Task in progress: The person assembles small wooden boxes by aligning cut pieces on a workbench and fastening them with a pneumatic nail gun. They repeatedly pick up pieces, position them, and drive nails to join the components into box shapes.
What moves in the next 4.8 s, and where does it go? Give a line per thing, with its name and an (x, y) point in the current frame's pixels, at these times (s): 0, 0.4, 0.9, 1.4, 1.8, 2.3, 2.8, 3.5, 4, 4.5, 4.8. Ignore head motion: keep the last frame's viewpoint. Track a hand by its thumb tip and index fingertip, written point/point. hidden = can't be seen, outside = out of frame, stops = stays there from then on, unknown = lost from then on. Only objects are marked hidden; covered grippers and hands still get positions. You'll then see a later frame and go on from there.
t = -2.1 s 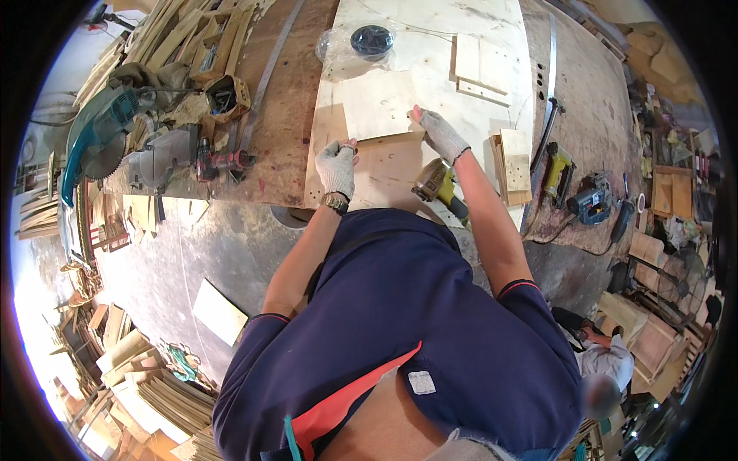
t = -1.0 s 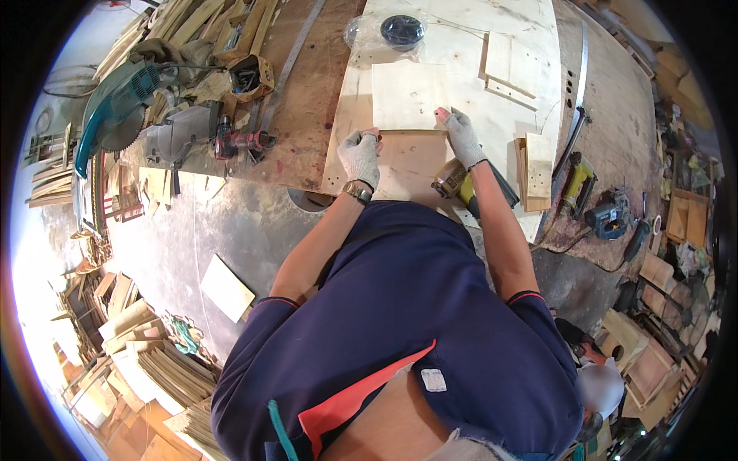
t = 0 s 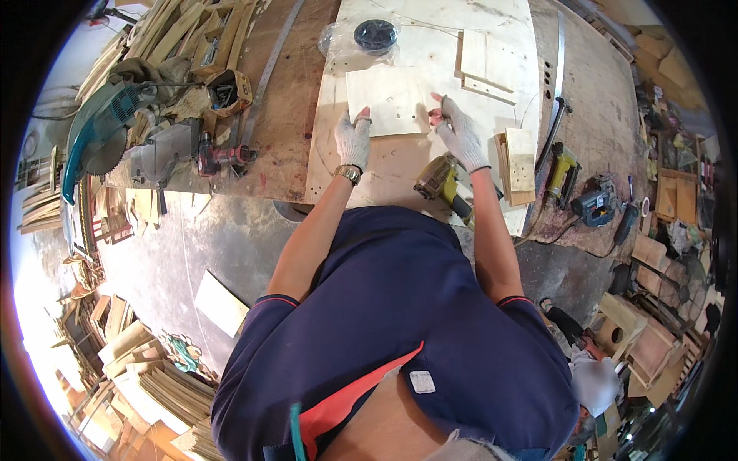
yellow pneumatic nail gun: (445, 186) (445, 186) (445, 186) (445, 186) (445, 186) (445, 186) (457, 182) (468, 170) (455, 142) stops
right hand: (432, 117)/(432, 104) (432, 135)/(430, 127) (442, 145)/(447, 129) (438, 155)/(445, 134) (430, 136)/(427, 126) (428, 139)/(435, 138) (456, 181)/(464, 177) (460, 185)/(473, 166) (461, 143)/(465, 134) stops

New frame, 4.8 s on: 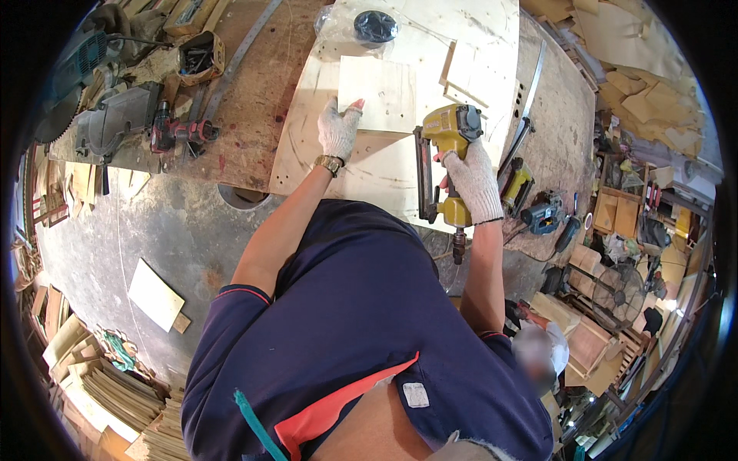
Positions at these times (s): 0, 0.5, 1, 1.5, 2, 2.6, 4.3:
yellow pneumatic nail gun: (449, 154) (431, 183) (423, 197) (423, 197) (423, 197) (426, 187) (425, 193)
left hand: (363, 102)/(348, 105) (363, 103)/(348, 108) (360, 103)/(346, 103) (361, 103)/(347, 103) (361, 103)/(347, 102) (360, 104)/(344, 104) (338, 132)/(332, 144)
right hand: (445, 154)/(453, 145) (421, 204)/(438, 167) (423, 165)/(434, 143) (410, 137)/(409, 137) (408, 140)/(409, 140) (421, 202)/(440, 172) (403, 131)/(401, 138)

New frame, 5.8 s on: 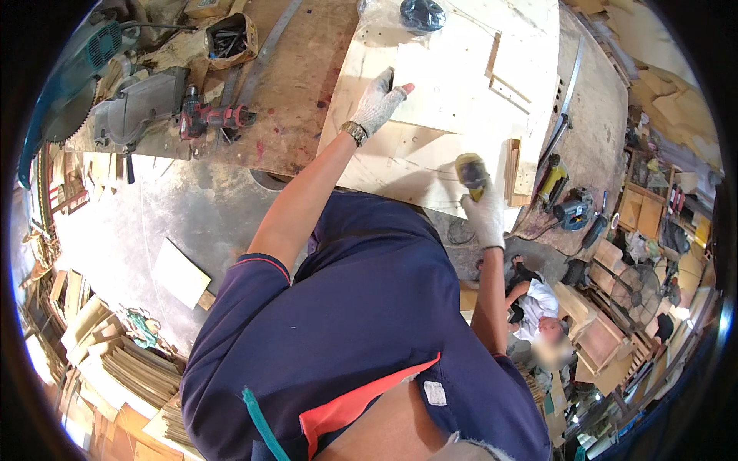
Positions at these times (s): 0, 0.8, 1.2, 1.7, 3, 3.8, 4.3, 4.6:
yellow pneumatic nail gun: (473, 182) (436, 146) (439, 149) (480, 166) (466, 183) (483, 182) (455, 157) (457, 156)
left hand: (414, 87)/(391, 71) (421, 88)/(402, 73) (423, 89)/(401, 73) (417, 83)/(391, 68) (403, 85)/(381, 57) (408, 89)/(385, 61) stops
right hand: (467, 194)/(476, 175) (431, 149)/(440, 136) (434, 152)/(445, 139) (473, 186)/(497, 159) (462, 128)/(467, 119) (478, 196)/(482, 181) (450, 168)/(458, 147) (454, 168)/(460, 146)

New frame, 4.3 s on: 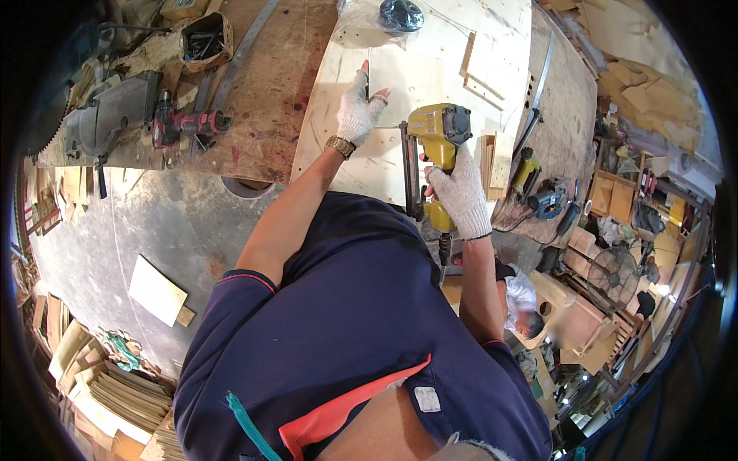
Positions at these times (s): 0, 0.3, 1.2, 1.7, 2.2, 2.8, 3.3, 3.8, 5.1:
pale plywood box assembly with square top panel: (405, 91) (406, 91) (372, 107) (372, 113) (375, 120) (402, 149) (398, 163) (378, 153) (362, 146)
yellow pneumatic nail gun: (436, 156) (438, 155) (461, 161) (443, 174) (450, 185) stops
left hand: (388, 92)/(365, 62) (388, 92)/(364, 63) (354, 117)/(333, 107) (403, 116)/(400, 106) (331, 81)/(349, 88) (348, 143)/(358, 117) (346, 144)/(369, 130) (317, 129)/(337, 115) (312, 108)/(318, 112)
right hand: (431, 166)/(438, 146) (435, 167)/(439, 144) (455, 184)/(477, 158) (428, 191)/(452, 162) (413, 149)/(418, 146) (437, 138)/(430, 144) (430, 160)/(429, 169) (416, 154)/(413, 163) (408, 149)/(405, 160)

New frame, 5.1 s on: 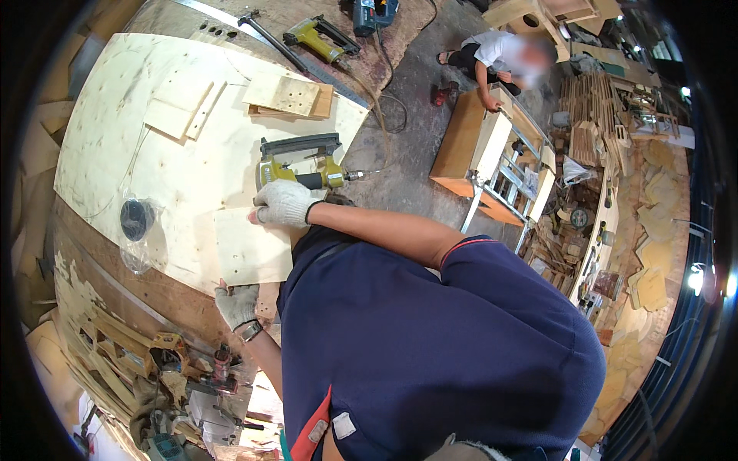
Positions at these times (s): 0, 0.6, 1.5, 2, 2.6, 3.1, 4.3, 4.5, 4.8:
pale plywood box assembly with square top panel: (253, 245) (247, 247) (244, 247) (244, 246) (244, 246) (244, 247) (230, 249) (228, 251) (235, 249)
left hand: (219, 278)/(225, 268) (218, 279)/(226, 267) (211, 281)/(215, 274) (215, 282)/(217, 279) (216, 284)/(216, 280) (217, 285)/(216, 282) (214, 290)/(211, 288) (216, 291)/(212, 288) (222, 294)/(217, 289)
right hand: (250, 220)/(266, 212) (250, 221)/(262, 212) (246, 221)/(260, 213) (246, 220)/(260, 213) (246, 220)/(260, 213) (246, 220)/(260, 213) (279, 192)/(274, 166) (282, 187)/(279, 164) (291, 188)/(291, 161)

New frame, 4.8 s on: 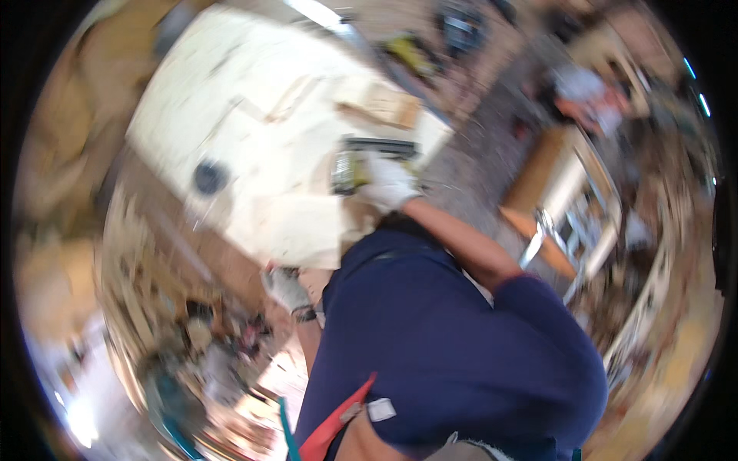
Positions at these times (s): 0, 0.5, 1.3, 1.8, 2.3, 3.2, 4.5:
pale plywood box assembly with square top panel: (297, 230) (318, 219) (319, 224) (324, 220) (321, 222) (321, 227) (278, 229)
yellow pneumatic nail gun: (369, 166) (338, 175) (314, 203) (313, 203) (313, 203) (313, 221) (339, 153)
left hand: (274, 268)/(270, 262) (294, 246)/(299, 245) (306, 242)/(302, 236) (309, 241)/(308, 240) (306, 243)/(303, 234) (317, 244)/(334, 245) (280, 260)/(285, 253)
right hand: (363, 186)/(368, 162) (335, 195)/(336, 180) (307, 223)/(307, 205) (305, 225)/(310, 207) (310, 226)/(305, 204) (308, 240)/(309, 225) (357, 170)/(336, 147)

